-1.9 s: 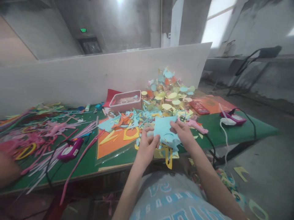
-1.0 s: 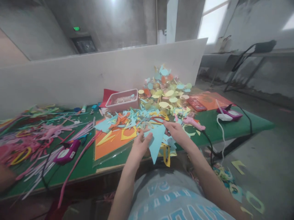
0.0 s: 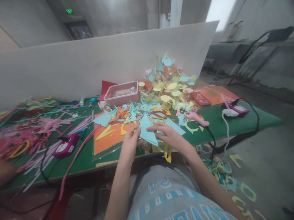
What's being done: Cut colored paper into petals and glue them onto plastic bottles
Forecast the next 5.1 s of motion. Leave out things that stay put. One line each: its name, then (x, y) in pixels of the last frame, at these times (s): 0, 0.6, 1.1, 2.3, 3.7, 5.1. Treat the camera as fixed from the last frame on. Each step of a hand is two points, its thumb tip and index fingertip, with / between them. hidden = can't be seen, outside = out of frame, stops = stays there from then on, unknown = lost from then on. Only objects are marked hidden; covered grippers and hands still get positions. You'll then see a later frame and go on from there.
light blue paper piece: (147, 130) (148, 124) (148, 130) (149, 122) (152, 124) (152, 127)
left hand: (144, 127)/(142, 126) (146, 128)/(144, 127) (145, 129)/(143, 129) (143, 126)/(143, 124) (148, 130)/(146, 124) (150, 136)/(147, 142)
right hand: (155, 134)/(145, 131) (152, 127)/(151, 131) (153, 132)/(146, 131) (151, 128)/(147, 129) (154, 121)/(154, 125) (153, 122)/(155, 126)

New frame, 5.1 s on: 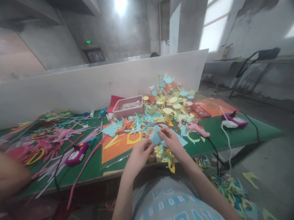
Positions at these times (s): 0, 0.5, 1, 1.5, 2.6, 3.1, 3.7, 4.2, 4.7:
light blue paper piece: (156, 136) (156, 131) (150, 131) (155, 132) (133, 128) (132, 126) (131, 126) (129, 127) (122, 124)
scissors with yellow and red handles: (161, 124) (161, 124) (161, 124) (161, 124) (158, 125) (159, 122) (166, 118) (173, 125) (153, 145)
left hand: (155, 144)/(152, 150) (157, 140)/(156, 145) (151, 139)/(147, 144) (158, 140)/(156, 143) (137, 134)/(134, 139) (135, 134)/(133, 138) (135, 133)/(133, 139) (134, 133)/(132, 137) (129, 130)/(129, 135)
right hand: (158, 131)/(159, 135) (155, 137)/(157, 142) (184, 118)/(178, 127) (157, 134)/(162, 144) (159, 130)/(160, 125) (158, 124)/(160, 126) (161, 121)/(167, 119) (167, 125)/(174, 127) (146, 151)/(152, 150)

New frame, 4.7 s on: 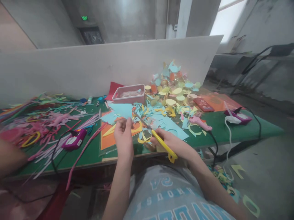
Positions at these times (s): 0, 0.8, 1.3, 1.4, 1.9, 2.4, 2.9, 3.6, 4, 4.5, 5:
light blue paper piece: (122, 111) (132, 112) (133, 112) (133, 113) (135, 114) (137, 117) (138, 117) (138, 118) (120, 125) (131, 126) (140, 127)
scissors with yellow and red handles: (155, 135) (155, 136) (154, 137) (154, 137) (154, 137) (154, 138) (153, 137) (152, 136) (164, 129) (166, 124) (165, 123)
left hand: (130, 118)/(129, 124) (137, 120)/(135, 125) (138, 120)/(135, 127) (136, 120)/(133, 127) (139, 121)/(135, 128) (139, 120)/(135, 127) (139, 120)/(135, 127) (140, 121)/(135, 129) (129, 124)/(121, 122) (144, 133)/(145, 129) (137, 128)/(139, 124)
right hand: (147, 140)/(153, 141) (146, 142)/(153, 143) (144, 142)/(151, 142) (143, 143)/(152, 143) (143, 142)/(151, 144) (143, 141)/(152, 143) (142, 141)/(151, 143) (143, 138)/(153, 144) (154, 125)/(159, 137) (167, 127)/(170, 130) (170, 115)/(167, 115)

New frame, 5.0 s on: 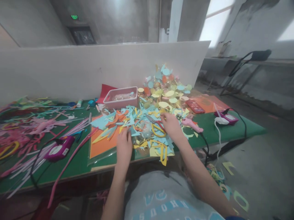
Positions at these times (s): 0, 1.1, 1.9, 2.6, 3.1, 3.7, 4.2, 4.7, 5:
pink hot glue gun: (190, 123) (187, 121) (185, 118) (182, 113) (179, 115) stops
left hand: (130, 132)/(131, 128) (127, 132)/(127, 132) (125, 132)/(126, 131) (125, 132)/(126, 131) (135, 127)/(130, 122) (169, 124)/(163, 116) (164, 120)/(163, 118) (164, 121)/(164, 121) (163, 122)/(164, 124)
right hand: (162, 118)/(160, 118) (191, 125)/(194, 121) unknown

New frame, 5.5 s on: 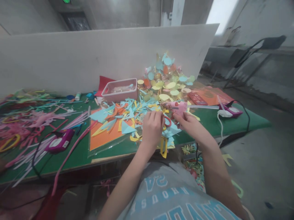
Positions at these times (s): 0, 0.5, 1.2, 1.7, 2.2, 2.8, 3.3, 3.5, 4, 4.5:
pink hot glue gun: (180, 107) (193, 102) (189, 106) (170, 114) (168, 114) (168, 114) (168, 114) (169, 114) (171, 116) (171, 115)
left hand: (164, 116)/(163, 117) (169, 117)/(170, 119) (140, 124)/(139, 131) (141, 128)/(140, 128) (143, 130)/(144, 131) stops
right hand: (172, 114)/(175, 121) (185, 108)/(184, 115) (179, 112)/(184, 121) (165, 119)/(172, 126) (163, 120)/(167, 126) (162, 120)/(167, 127) (162, 120)/(168, 127) (163, 121)/(171, 128) (165, 123)/(176, 131) (165, 123)/(176, 131)

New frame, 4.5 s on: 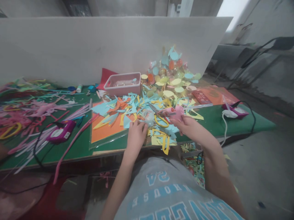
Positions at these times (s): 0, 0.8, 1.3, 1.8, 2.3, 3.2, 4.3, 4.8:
pink hot glue gun: (176, 112) (168, 114) (167, 114) (168, 114) (169, 114) (162, 109) (181, 106) (187, 111)
left hand: (146, 125)/(147, 126) (147, 125)/(147, 127) (147, 125)/(147, 127) (147, 125)/(147, 127) (146, 125)/(147, 126) (146, 125)/(147, 126) (142, 122)/(143, 124) (127, 124)/(126, 124)
right hand: (170, 119)/(180, 128) (162, 120)/(172, 130) (162, 120)/(171, 129) (163, 120)/(171, 129) (163, 120)/(172, 130) (158, 115)/(164, 121) (171, 112)/(173, 118) (189, 114)/(192, 112)

